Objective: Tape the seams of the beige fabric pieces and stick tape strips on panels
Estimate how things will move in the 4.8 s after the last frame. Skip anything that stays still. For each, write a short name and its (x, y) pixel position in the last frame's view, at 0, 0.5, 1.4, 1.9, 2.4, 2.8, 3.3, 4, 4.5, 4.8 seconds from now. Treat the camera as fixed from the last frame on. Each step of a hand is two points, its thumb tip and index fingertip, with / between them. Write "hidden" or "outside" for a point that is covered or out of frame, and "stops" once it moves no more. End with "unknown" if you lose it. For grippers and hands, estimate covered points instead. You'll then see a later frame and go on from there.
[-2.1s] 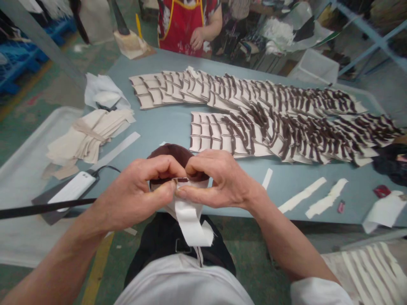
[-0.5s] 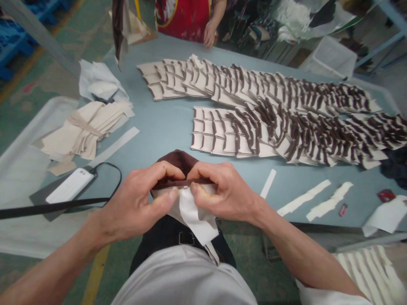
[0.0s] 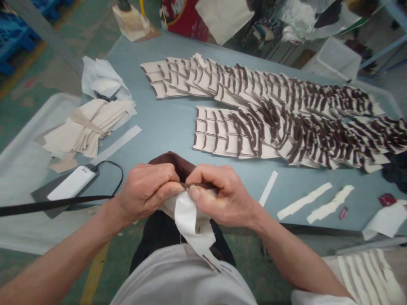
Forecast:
beige fabric sleeve with brown lining: (182, 195) (185, 182) (175, 183) (175, 190) (177, 167) (176, 190) (167, 201) (135, 187) outside outside
left hand: (181, 188)/(169, 198) (190, 182)/(167, 198) (179, 179)/(167, 194) (162, 165)/(157, 183) (178, 162)/(156, 189) (175, 184)/(154, 205) (180, 188)/(170, 206) (40, 147)/(23, 174) unknown
right hand: (191, 192)/(196, 199) (194, 185)/(194, 193) (178, 180)/(198, 188) (183, 163)/(188, 183) (176, 169)/(188, 178) (180, 179)/(185, 191) (189, 187)/(188, 199) (203, 148)/(200, 153) (203, 178)/(205, 181) (201, 189)/(204, 195)

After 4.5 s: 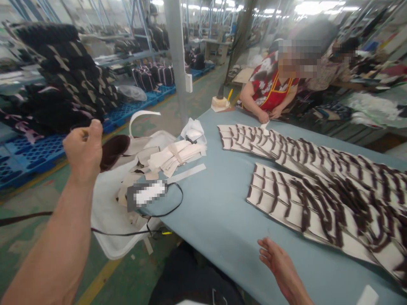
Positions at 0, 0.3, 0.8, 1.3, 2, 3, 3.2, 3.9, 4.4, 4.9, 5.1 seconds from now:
beige fabric sleeve with brown lining: (126, 151) (147, 159) hidden hidden hidden hidden hidden hidden hidden hidden hidden
beige fabric sleeve with brown lining: (259, 186) (259, 186) (259, 186) (259, 186) (261, 182) (268, 218) (276, 223) (276, 229) (304, 254) (291, 248) (292, 249)
left hand: (95, 125)/(102, 138) (157, 163)/(161, 170) (259, 230)/(246, 229) (269, 251)/(259, 255) (251, 227)/(246, 232) (262, 232)/(262, 242) (263, 245)/(270, 243) (274, 240)/(266, 220) (293, 215)/(295, 226) (294, 238)/(284, 243) (294, 239)/(286, 248)
right hand: (265, 238)/(261, 241) (258, 250)/(256, 259) (290, 292)/(290, 297) (281, 240)/(282, 237) (252, 200)/(254, 198) (288, 232)/(284, 216) (293, 232)/(282, 215) (294, 230)/(285, 232) (312, 232)/(313, 241) (305, 246)/(304, 248) (306, 248)/(306, 249)

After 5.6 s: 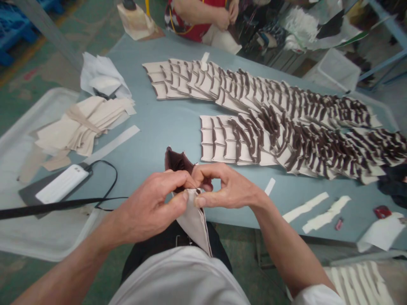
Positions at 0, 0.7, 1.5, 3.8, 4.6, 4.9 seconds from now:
beige fabric sleeve with brown lining: (189, 202) (185, 208) (183, 210) hidden (190, 188) (183, 193)
white tape strip: (269, 187) (269, 187) (269, 187) (268, 181) (252, 171) (193, 165)
left hand: (187, 190)/(190, 202) (177, 190)/(181, 207) (186, 199)/(173, 211) unknown
right hand: (187, 207)/(203, 194) (189, 197)/(194, 197) (193, 193)/(193, 201) (263, 174)/(262, 177) (227, 177)/(220, 192) (206, 184)/(201, 188)

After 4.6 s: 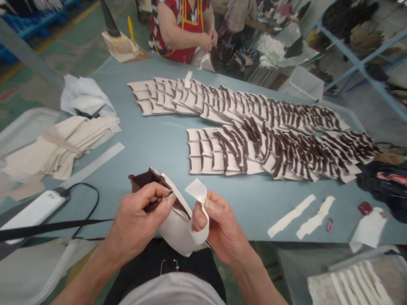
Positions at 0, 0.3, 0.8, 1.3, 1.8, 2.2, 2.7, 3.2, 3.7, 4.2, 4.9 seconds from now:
beige fabric sleeve with brown lining: (170, 212) (162, 219) (163, 225) (165, 229) (159, 242) (154, 234) (161, 235) (160, 236) (154, 235) (150, 238) (155, 231)
white tape strip: (200, 212) (169, 207) (164, 210) (169, 223) (165, 235) (164, 242) (181, 233) (172, 231) (163, 227) (156, 227) (161, 221)
left hand: (173, 195)/(172, 204) (170, 199)/(167, 207) (170, 200)/(165, 209) (170, 208)/(166, 217) (167, 219)/(166, 232) (164, 224)/(165, 234) (159, 215)/(164, 231) (161, 215)/(161, 232) (156, 215)/(162, 225) (149, 213)/(155, 224) (161, 218)/(162, 217)
right hand: (205, 199)/(202, 214) (186, 207)/(180, 212) (171, 211)/(171, 215) (173, 213)/(171, 210) (173, 230)/(168, 237) (176, 239)/(167, 250) (179, 221)/(186, 239) (174, 215)/(180, 228) (169, 212)/(174, 223) (163, 213)/(169, 222) (167, 208)/(171, 216)

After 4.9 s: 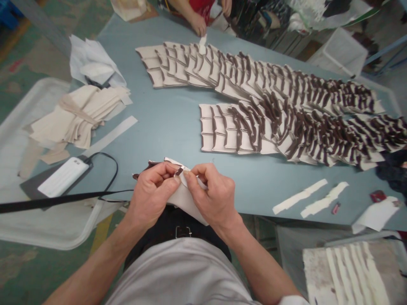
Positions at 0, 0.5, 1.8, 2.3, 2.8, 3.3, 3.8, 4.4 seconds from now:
beige fabric sleeve with brown lining: (177, 190) (178, 187) (183, 178) (169, 184) (173, 204) (182, 220) (182, 218) (176, 198)
white tape strip: (185, 179) (186, 177) (194, 169) (188, 193) (178, 228) (183, 235) (186, 235) (185, 232)
left hand: (181, 180)/(182, 179) (180, 179)/(181, 179) (183, 151)/(175, 156) (183, 162)/(176, 169) (170, 187)/(167, 194) (171, 191)/(178, 194) (168, 195)/(181, 194) (171, 195)/(162, 209)
right hand: (188, 170)/(191, 179) (187, 169)/(193, 179) (195, 174)/(199, 183) (215, 187)/(218, 177) (156, 210)/(185, 185) (181, 187)/(201, 197) (179, 199)/(204, 208) (194, 195)/(191, 201)

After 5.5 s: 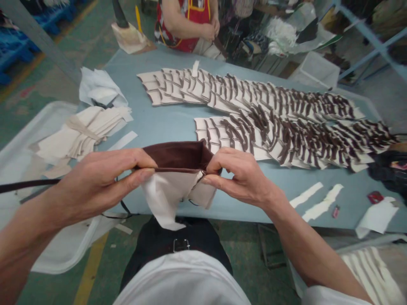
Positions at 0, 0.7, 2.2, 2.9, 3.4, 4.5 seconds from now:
beige fabric sleeve with brown lining: (179, 178) (186, 197) (187, 202) (183, 200) (186, 198) (184, 201)
left hand: (149, 171)/(152, 177) (195, 190)/(191, 194) (194, 186)/(192, 193) (190, 183)/(184, 192) (191, 190)/(186, 197) (191, 196)/(181, 207)
right hand: (200, 179)/(212, 180) (197, 189)/(206, 190) (206, 184)/(207, 189) (200, 179)/(200, 189) (202, 186)/(197, 189) (204, 187)/(200, 194)

